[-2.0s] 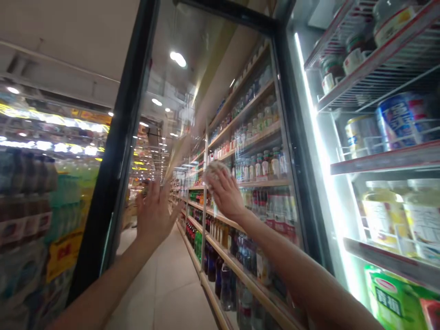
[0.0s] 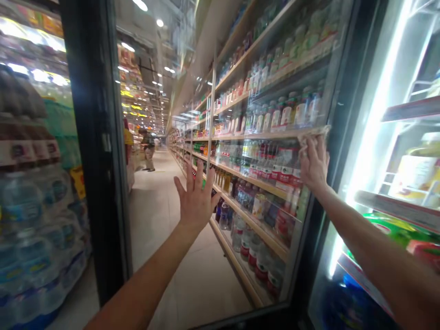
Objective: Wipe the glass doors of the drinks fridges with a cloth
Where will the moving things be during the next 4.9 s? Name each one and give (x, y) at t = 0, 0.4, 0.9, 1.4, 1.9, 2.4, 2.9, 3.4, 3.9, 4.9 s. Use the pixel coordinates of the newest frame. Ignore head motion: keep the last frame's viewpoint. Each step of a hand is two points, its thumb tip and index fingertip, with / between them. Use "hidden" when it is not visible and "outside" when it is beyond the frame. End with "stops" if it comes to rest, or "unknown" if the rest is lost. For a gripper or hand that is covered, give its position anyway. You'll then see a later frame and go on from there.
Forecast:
crumpled whitish cloth: (313, 137) (302, 194) (305, 187) (296, 182) (242, 222) (250, 195) (248, 184) (201, 225) (181, 188) (186, 218)
left hand: (217, 192)/(213, 170) (219, 221)/(222, 205) (217, 222)/(221, 207) (216, 222)/(219, 208) unknown
right hand: (297, 165)/(300, 149) (288, 210)/(290, 196) (304, 191)/(309, 184) (282, 204)/(287, 189) (254, 217)/(243, 209) (249, 213)/(242, 202) (242, 209)/(234, 197) (212, 220)/(198, 217) (182, 213)/(170, 207) (198, 214)/(185, 210)

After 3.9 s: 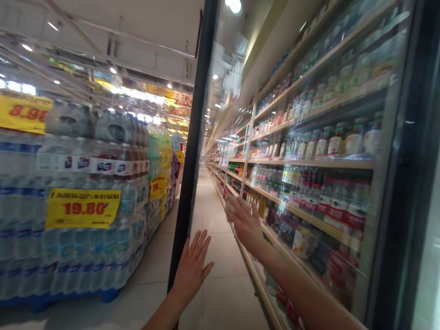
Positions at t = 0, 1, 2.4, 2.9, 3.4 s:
crumpled whitish cloth: (232, 205) (235, 233) (362, 242) (338, 229) (285, 217)
left hand: (209, 256)/(211, 237) (217, 237)/(220, 220) (248, 229)/(242, 209) (248, 229)/(242, 209) unknown
right hand: (232, 227)/(224, 220) (245, 232)/(234, 225) (330, 245)/(333, 230) (319, 240)/(318, 223) (299, 229)/(290, 216)

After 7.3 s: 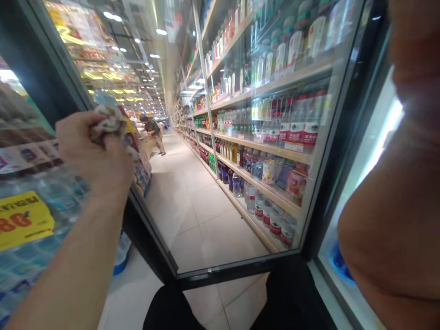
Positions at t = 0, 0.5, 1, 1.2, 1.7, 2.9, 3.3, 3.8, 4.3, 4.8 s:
crumpled whitish cloth: (108, 124) (185, 130) (182, 114) (233, 133) (172, 78) (158, 75) (155, 83) (181, 116) (317, 68) (267, 55)
left hand: (117, 136)/(111, 116) (200, 147)/(192, 122) (200, 131)/(191, 106) (224, 133)/(233, 121) (192, 107)/(191, 82) (189, 102)/(180, 73) (176, 106)/(170, 76) (189, 134)/(166, 99) (177, 141)/(147, 111) (177, 143)/(152, 116)

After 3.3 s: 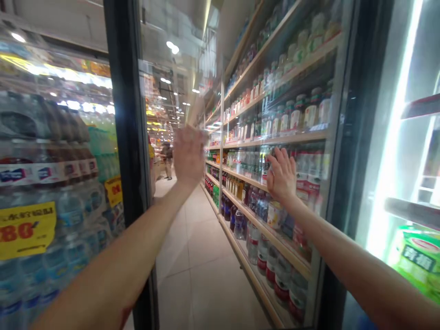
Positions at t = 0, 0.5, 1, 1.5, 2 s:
crumpled whitish cloth: (196, 139) (208, 162) (313, 142) (276, 130) (246, 139)
left hand: (206, 154)/(207, 136) (211, 175)/(201, 150) (201, 180)/(184, 155) (200, 181)/(187, 159) (201, 181)/(187, 159)
right hand: (269, 172)/(267, 157) (213, 180)/(207, 165) (292, 155)/(292, 146) (266, 145)/(266, 136) (252, 155)/(249, 147)

